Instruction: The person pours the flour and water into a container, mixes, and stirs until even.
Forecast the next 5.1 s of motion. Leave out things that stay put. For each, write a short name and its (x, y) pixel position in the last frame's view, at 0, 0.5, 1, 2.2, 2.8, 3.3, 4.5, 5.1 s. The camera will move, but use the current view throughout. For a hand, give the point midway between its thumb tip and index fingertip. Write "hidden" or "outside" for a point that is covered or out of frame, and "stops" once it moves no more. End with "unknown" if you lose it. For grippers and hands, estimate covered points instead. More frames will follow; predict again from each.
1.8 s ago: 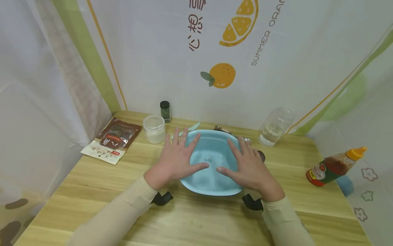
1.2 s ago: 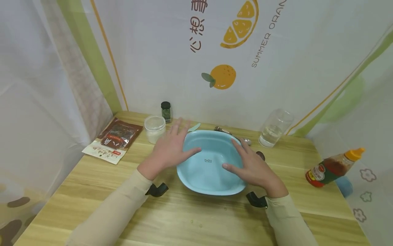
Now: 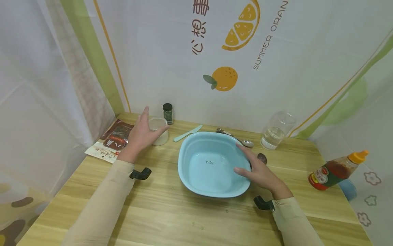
clear plastic jar of flour: (158, 131) (158, 131) (159, 131) (161, 130) (170, 124) (179, 123) (202, 135) (206, 139)
left hand: (156, 115) (155, 118) (155, 123) (159, 126) (170, 123) (179, 124) (198, 135) (202, 138)

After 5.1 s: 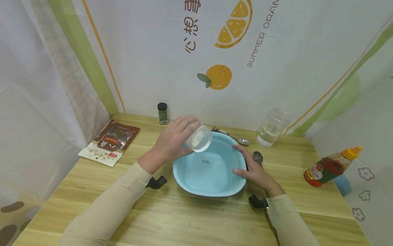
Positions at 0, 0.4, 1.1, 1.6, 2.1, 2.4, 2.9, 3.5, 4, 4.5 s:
left hand: (197, 138) (199, 139) (201, 139) (203, 140) stops

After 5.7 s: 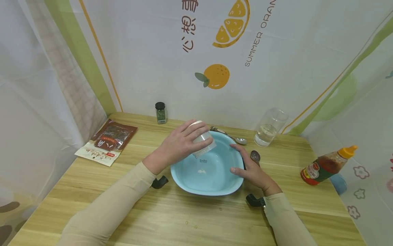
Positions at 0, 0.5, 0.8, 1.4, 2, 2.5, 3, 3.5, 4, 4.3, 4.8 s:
clear plastic jar of flour: (201, 139) (201, 139) (201, 139) (202, 139) (202, 139) (202, 139) (201, 139) (200, 139) (199, 140) (198, 140) (192, 135)
left hand: (203, 141) (203, 141) (203, 141) (203, 142) (203, 142) (204, 142) (203, 142) (203, 143) (201, 142) (199, 140) (192, 135)

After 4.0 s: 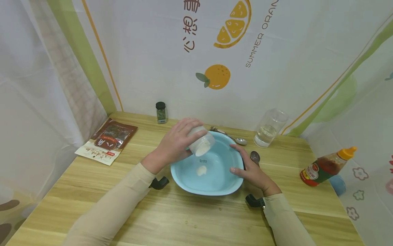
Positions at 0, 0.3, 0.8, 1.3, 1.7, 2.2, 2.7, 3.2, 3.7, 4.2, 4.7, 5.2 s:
clear plastic jar of flour: (200, 140) (198, 140) (193, 135) (184, 128) (174, 123) (163, 122) (154, 125) (152, 129) stops
left hand: (201, 142) (199, 140) (192, 135) (187, 127) (177, 121) (164, 118) (155, 121) (152, 124) (152, 126) (149, 122) (148, 119) (152, 115)

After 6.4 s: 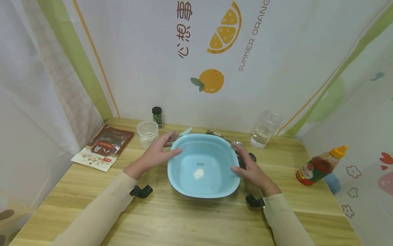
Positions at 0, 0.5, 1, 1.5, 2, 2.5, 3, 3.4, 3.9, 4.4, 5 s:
tall clear water glass: (265, 130) (265, 130) (265, 130) (265, 130) (265, 130) (264, 130) (264, 130) (262, 129) (257, 131) (250, 135) (243, 140)
left hand: (178, 140) (179, 146) stops
right hand: (231, 156) (239, 151) (257, 145) (274, 133) (268, 127) (263, 127) (263, 128) (259, 127) (254, 133) (249, 137) (245, 141)

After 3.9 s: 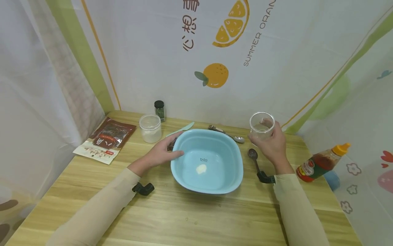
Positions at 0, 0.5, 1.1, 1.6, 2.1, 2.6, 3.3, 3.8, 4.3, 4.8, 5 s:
tall clear water glass: (262, 127) (255, 131) (248, 137) (245, 138) stops
right hand: (257, 129) (252, 134) (248, 137) stops

